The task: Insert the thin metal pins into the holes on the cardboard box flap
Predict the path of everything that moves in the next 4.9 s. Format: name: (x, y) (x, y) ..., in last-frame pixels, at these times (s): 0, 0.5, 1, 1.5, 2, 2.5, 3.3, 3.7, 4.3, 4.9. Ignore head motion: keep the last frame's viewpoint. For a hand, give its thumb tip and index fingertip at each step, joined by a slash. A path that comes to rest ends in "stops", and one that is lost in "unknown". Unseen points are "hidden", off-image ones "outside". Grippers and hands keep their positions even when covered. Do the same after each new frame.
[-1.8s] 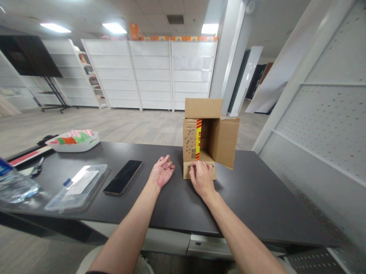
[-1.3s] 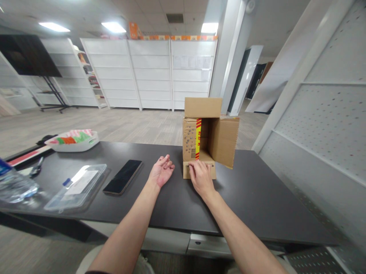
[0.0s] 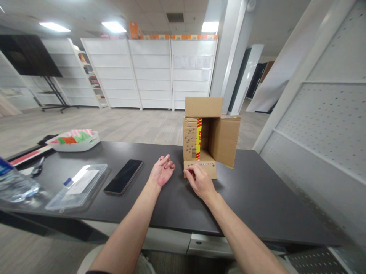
thin metal pin: (185, 171) (183, 175) (182, 177) hidden hidden hidden hidden hidden hidden (187, 185)
right hand: (187, 171)/(187, 173) (185, 174)/(186, 176) (185, 176)/(186, 178) (184, 186)/(183, 187) (186, 188)/(185, 190) (187, 193)/(185, 193) (187, 192)/(186, 192) (187, 192)/(187, 192) (188, 177)/(187, 180) (193, 171)/(192, 161)

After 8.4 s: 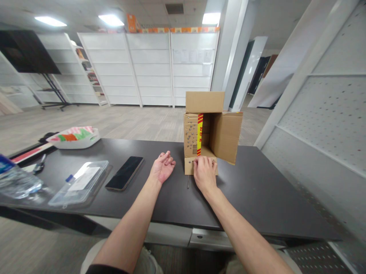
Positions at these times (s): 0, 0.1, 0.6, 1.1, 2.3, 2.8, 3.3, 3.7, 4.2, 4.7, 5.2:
thin metal pin: hidden hidden hidden hidden hidden (191, 163) (194, 163) (198, 162) (196, 170) (195, 177) (194, 183)
right hand: (196, 162)/(196, 163) (196, 162)/(196, 163) (194, 164)/(193, 164) (196, 166)/(192, 164) (193, 164)/(191, 161) (191, 165)/(191, 166) (194, 164)/(193, 164) (199, 164)/(196, 162) (198, 175)/(194, 170) (198, 181)/(194, 181) (197, 186)/(195, 189)

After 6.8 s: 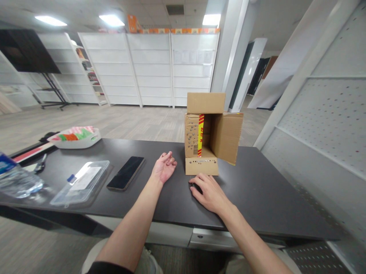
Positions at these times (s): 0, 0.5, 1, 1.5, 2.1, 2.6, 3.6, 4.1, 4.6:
right hand: (193, 187)/(190, 184) (192, 188)/(190, 186) (191, 189)/(192, 187) (193, 187)/(192, 187) (193, 188)/(191, 189) (194, 187)/(191, 187) (197, 169)/(195, 169) (196, 166)/(194, 160) (198, 166)/(196, 161)

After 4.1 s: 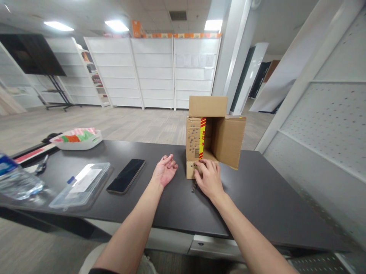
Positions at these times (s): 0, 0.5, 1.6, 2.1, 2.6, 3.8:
right hand: (198, 170)/(195, 164) (200, 170)/(198, 165) (200, 167)/(199, 166) (200, 167)/(199, 166) (202, 167)/(201, 166) (202, 175)/(201, 175)

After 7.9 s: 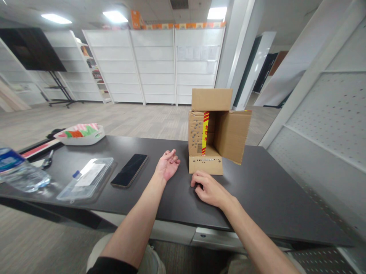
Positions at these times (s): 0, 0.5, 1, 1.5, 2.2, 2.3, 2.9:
right hand: (201, 187)/(194, 189) (197, 188)/(194, 189) (199, 188)/(195, 188) (201, 172)/(199, 171) (204, 162)/(204, 160) stops

